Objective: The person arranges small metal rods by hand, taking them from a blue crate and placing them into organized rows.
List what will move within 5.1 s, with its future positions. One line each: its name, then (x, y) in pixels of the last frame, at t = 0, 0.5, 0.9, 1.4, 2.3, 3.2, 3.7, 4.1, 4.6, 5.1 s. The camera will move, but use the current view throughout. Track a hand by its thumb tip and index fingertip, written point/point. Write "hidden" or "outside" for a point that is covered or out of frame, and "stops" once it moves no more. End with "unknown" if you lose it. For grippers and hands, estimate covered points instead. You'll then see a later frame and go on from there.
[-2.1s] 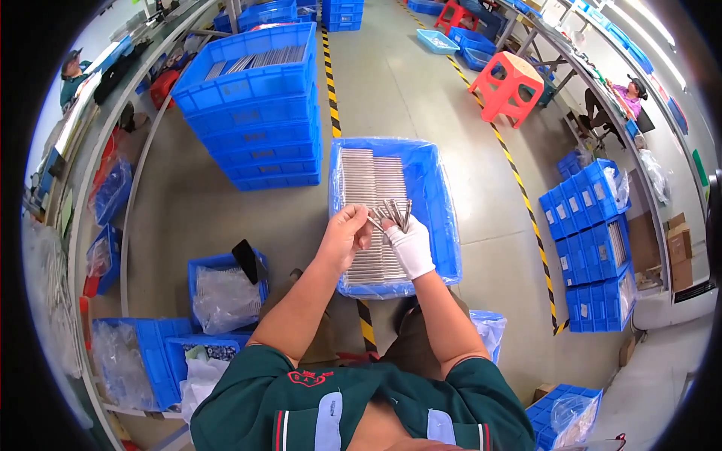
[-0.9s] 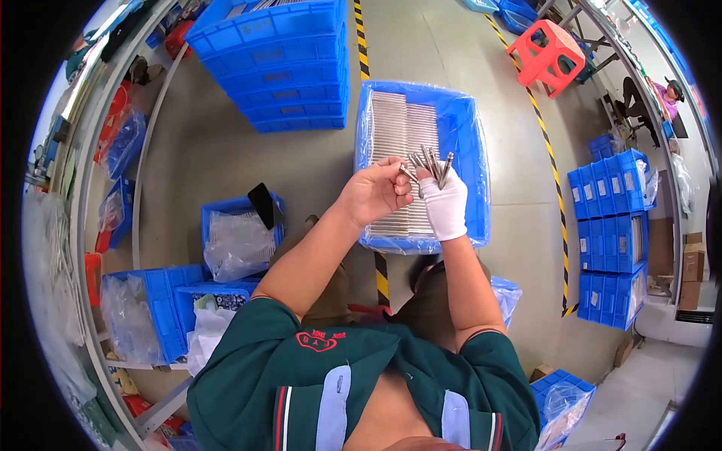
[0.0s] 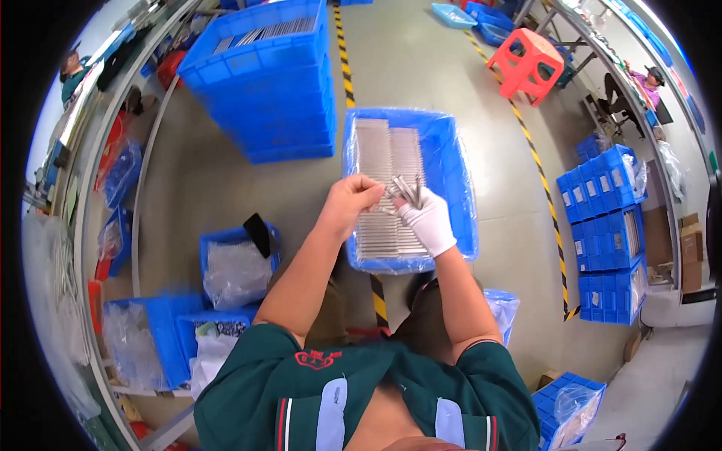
bundle of small metal rods: (406, 193) (404, 197) (400, 198) (396, 200) (391, 203) stops
right hand: (396, 202)/(397, 193) (394, 203)/(394, 197) (392, 203)/(392, 195) (389, 205)/(395, 200) (383, 211)/(383, 211) (385, 210)/(384, 207) (387, 214)/(386, 212) (390, 214)/(387, 215) (389, 208)/(386, 213) (387, 205)/(387, 216)

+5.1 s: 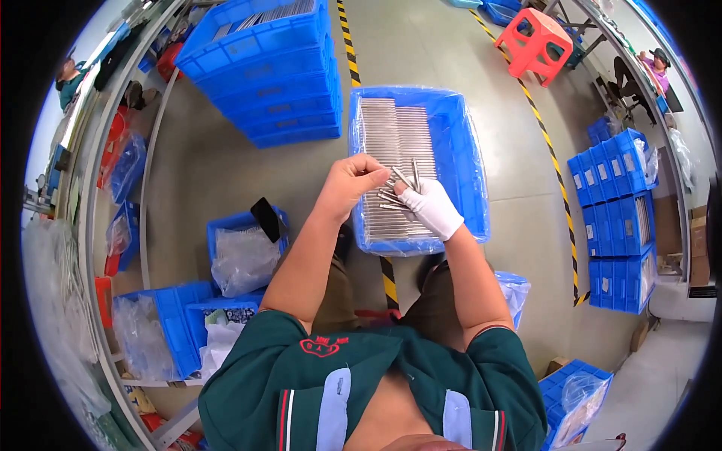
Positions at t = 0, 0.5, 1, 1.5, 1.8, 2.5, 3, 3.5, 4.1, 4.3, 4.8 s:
bundle of small metal rods: (402, 186) (398, 186) (395, 195) (385, 203) (383, 211) (415, 166) (410, 190) (388, 220) (416, 177) stops
left hand: (386, 174)/(385, 175) (383, 172)/(383, 172) (385, 178)/(386, 177) (380, 181)/(381, 178) (379, 188)/(380, 186) (383, 165)/(396, 169) (394, 173)/(406, 176) (393, 169)/(389, 173) (370, 150)/(376, 161) (381, 157)/(384, 167) (392, 173)/(392, 177)
right hand: (395, 184)/(396, 196) (393, 189)/(394, 196) (388, 194)/(388, 200) (378, 213)/(381, 213) (376, 216)/(382, 220) (399, 170)/(399, 177) (432, 150)/(421, 160) (384, 209)/(379, 215) (409, 180)/(402, 190) (409, 178)/(406, 185) (407, 183)/(406, 185)

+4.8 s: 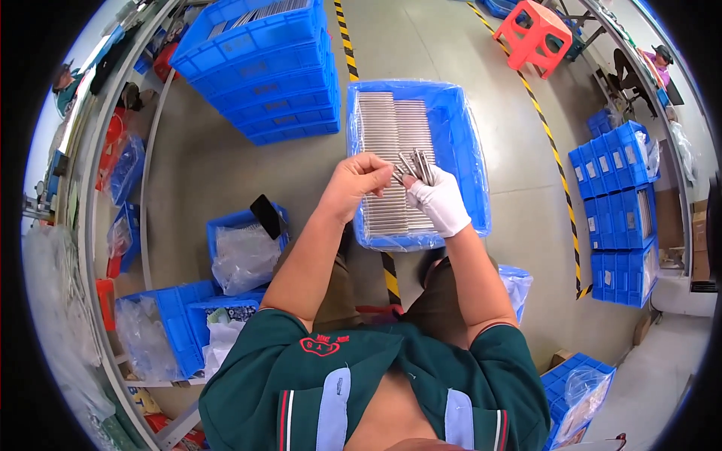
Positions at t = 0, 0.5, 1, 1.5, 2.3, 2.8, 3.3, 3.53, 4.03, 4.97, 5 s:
bundle of small metal rods: (415, 169) (410, 172) (401, 178) (401, 178) (397, 187) (394, 188) (389, 198) (387, 205) (393, 206) (382, 209) (382, 211)
left hand: (390, 168)/(390, 172) (390, 169)/(389, 168) (380, 161)/(383, 162) (376, 159)/(377, 159) (385, 170)/(385, 170) (390, 174)/(389, 174) (376, 156)/(379, 160) (381, 169)/(384, 171) (386, 175)/(387, 174) (382, 188)/(382, 186) (382, 189)/(383, 187)
right hand: (405, 178)/(404, 179) (401, 182)/(400, 179) (396, 186)/(400, 192) (394, 183)/(397, 193) (391, 185)/(391, 194) (390, 188)/(392, 196) (388, 190)/(391, 210) (385, 197)/(379, 214) (390, 201)/(392, 215) (376, 205)/(383, 223) (376, 206)/(382, 224)

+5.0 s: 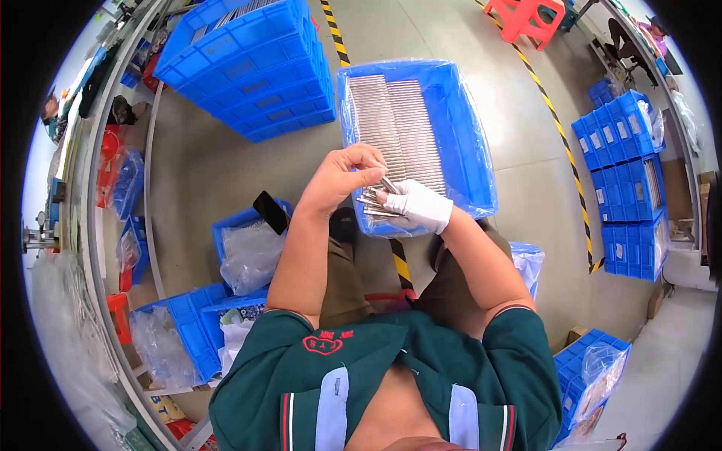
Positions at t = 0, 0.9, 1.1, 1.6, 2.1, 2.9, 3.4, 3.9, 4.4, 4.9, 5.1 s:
bundle of small metal rods: (384, 197) (421, 168) (425, 165) (441, 183) (428, 192) (428, 187) hidden hidden hidden hidden hidden
left hand: (382, 175)/(382, 173) (423, 145)/(426, 143) (427, 143)/(424, 139) (374, 118)/(382, 118) (370, 121)/(378, 124) (367, 122)/(375, 127) (358, 121)/(368, 126) (365, 120)/(374, 129) (361, 125)/(369, 133) (359, 130)/(367, 137) (358, 131)/(366, 140)
right hand: (376, 193)/(385, 211) (415, 164)/(423, 177) (419, 160)/(427, 173) (443, 192)/(442, 191) (438, 198)/(437, 190) (425, 183)/(422, 181) (442, 164)/(435, 174) (438, 166)/(448, 171) (419, 197)/(421, 186) (419, 201)/(418, 188) (422, 193)/(422, 182)

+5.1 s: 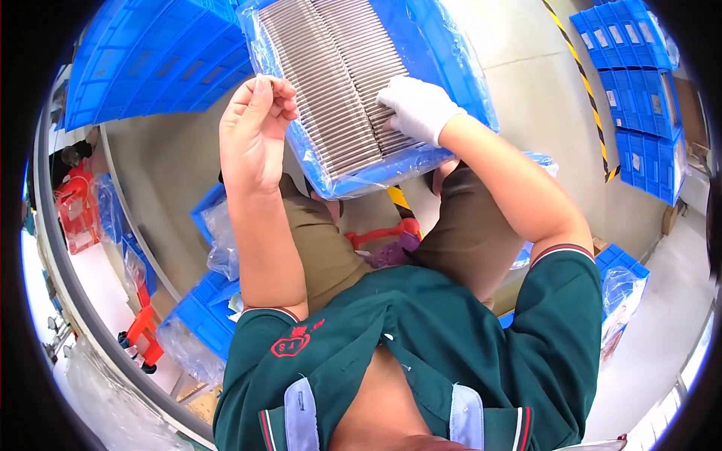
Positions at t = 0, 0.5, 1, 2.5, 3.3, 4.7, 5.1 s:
tiny metal gauge pin: hidden (274, 96) (269, 99) (296, 126) (295, 124) hidden hidden
left hand: (260, 82)/(278, 87) (259, 91)/(281, 95) (254, 96)/(275, 101) (283, 121)/(304, 126) (280, 121)/(303, 123) (306, 103)/(323, 110) (319, 90)/(331, 97)
right hand: (392, 118)/(390, 104) (387, 125)/(382, 112) (406, 85)/(403, 74) (397, 126)/(393, 112) (403, 133)/(394, 116) (449, 128)/(449, 131) (445, 108)/(442, 109)

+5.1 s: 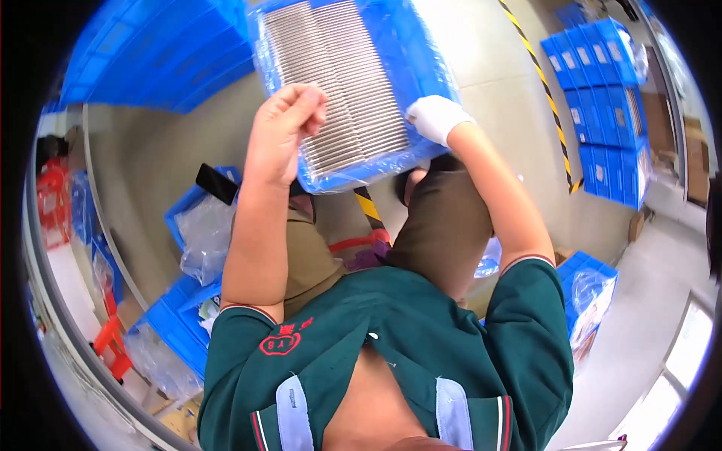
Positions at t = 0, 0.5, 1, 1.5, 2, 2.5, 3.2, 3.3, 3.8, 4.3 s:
bundle of small metal rods: hidden hidden hidden (435, 192) hidden hidden (487, 71) (442, 46) (339, 76) (341, 83)
left hand: (310, 91)/(320, 98) (342, 115)/(340, 119) (345, 129)/(337, 126) (324, 147)/(322, 145) (354, 158)/(351, 156) (363, 148)/(362, 148) (318, 62)/(328, 71) (309, 60)/(322, 69) (294, 79)/(305, 86) (291, 79)/(297, 84)
right hand: (415, 118)/(412, 120) (506, 217)/(503, 215) (454, 235)/(449, 238) (434, 177)/(435, 179) (452, 203)/(453, 202) (463, 199)/(461, 203) (483, 66)/(476, 70) (431, 48)/(428, 55) (334, 86)/(345, 87) (337, 93)/(347, 88)

